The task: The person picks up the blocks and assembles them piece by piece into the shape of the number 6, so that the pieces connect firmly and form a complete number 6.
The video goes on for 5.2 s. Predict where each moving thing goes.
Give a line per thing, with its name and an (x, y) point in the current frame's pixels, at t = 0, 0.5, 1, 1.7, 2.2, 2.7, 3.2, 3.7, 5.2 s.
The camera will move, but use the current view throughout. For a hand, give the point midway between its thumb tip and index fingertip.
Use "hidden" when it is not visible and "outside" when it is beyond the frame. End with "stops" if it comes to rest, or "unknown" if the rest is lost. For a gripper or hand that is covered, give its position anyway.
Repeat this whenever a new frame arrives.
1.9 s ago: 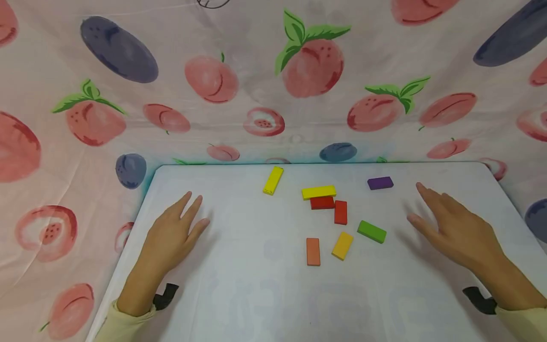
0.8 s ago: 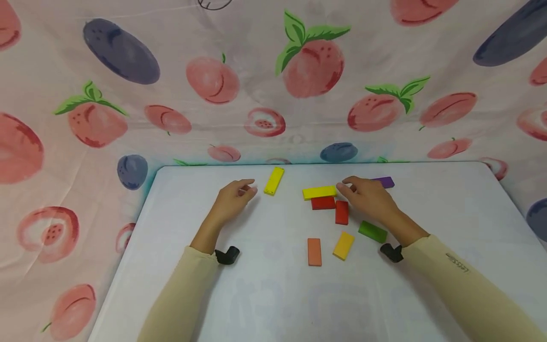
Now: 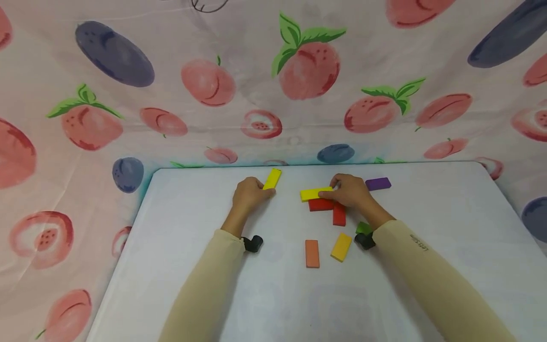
long yellow block: (272, 181) (270, 183) (264, 190) (261, 208) (258, 208) (257, 205) (256, 207) (258, 211) (263, 211)
long yellow block: (317, 194) (320, 193) (327, 187) (329, 182) (308, 180) (285, 176) (274, 176) stops
left hand: (270, 192) (266, 193) (264, 196) (262, 204) (261, 200) (261, 197) (261, 199) (262, 204) (264, 208)
right hand: (327, 193) (330, 196) (333, 193) (329, 174) (309, 170) (288, 168) (279, 168) (279, 172) (279, 174)

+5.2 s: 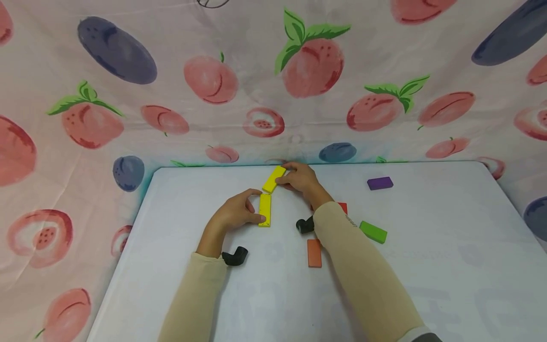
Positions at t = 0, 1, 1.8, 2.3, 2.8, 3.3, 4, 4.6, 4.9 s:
right hand: (280, 173) (280, 173) (282, 171) (296, 168) (311, 190) (321, 203) (325, 206) stops

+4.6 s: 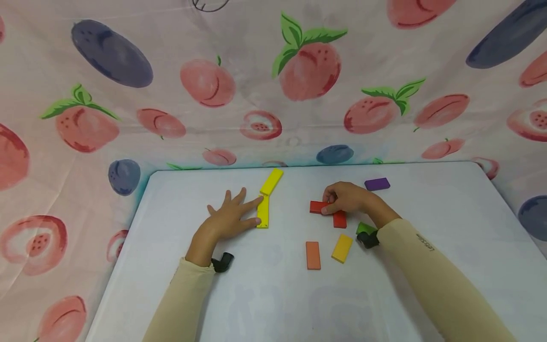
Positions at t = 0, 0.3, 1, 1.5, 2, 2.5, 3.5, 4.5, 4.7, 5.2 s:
red block: (321, 207) (322, 207) (322, 209) (321, 206) (306, 207) (293, 217) (281, 226) stops
right hand: (325, 208) (325, 207) (325, 208) (323, 201) (306, 200) (296, 211) (286, 220) stops

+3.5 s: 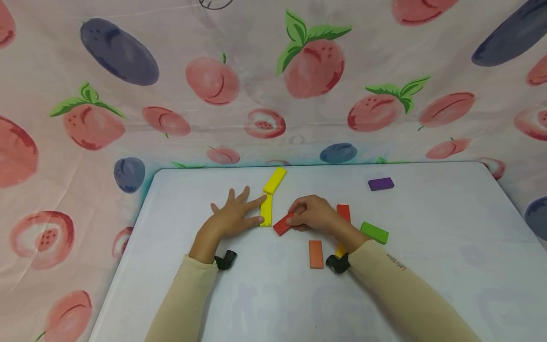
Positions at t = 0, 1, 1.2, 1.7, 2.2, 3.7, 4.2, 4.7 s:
right hand: (289, 219) (292, 218) (292, 218) (292, 220) (292, 219) (296, 216) (310, 234) (312, 245)

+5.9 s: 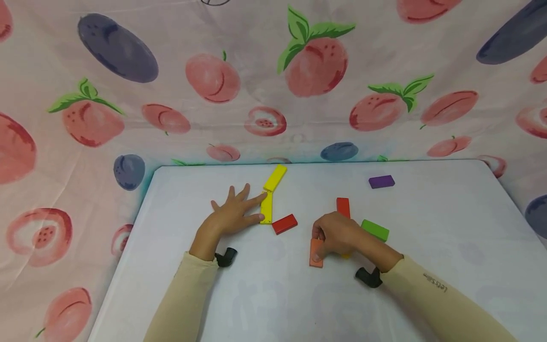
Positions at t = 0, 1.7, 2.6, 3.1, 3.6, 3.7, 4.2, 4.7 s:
orange block: (317, 252) (313, 224) stops
right hand: (316, 250) (315, 220) (316, 221) (316, 224) stops

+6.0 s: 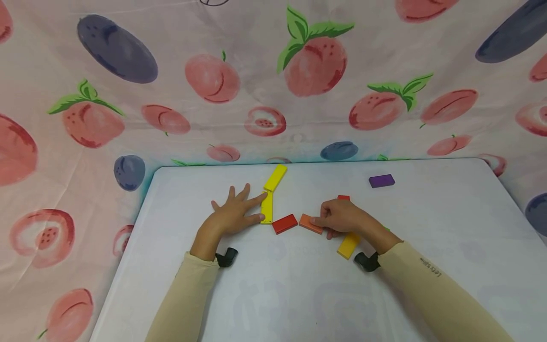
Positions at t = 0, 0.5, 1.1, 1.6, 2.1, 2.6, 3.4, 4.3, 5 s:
red block: (344, 199) (344, 199) (344, 199) (344, 199) (344, 199) (344, 202) (345, 206) (347, 207) (343, 213)
right hand: (319, 223) (320, 225) (320, 225) (320, 227) (320, 227) (325, 218) (343, 204) stops

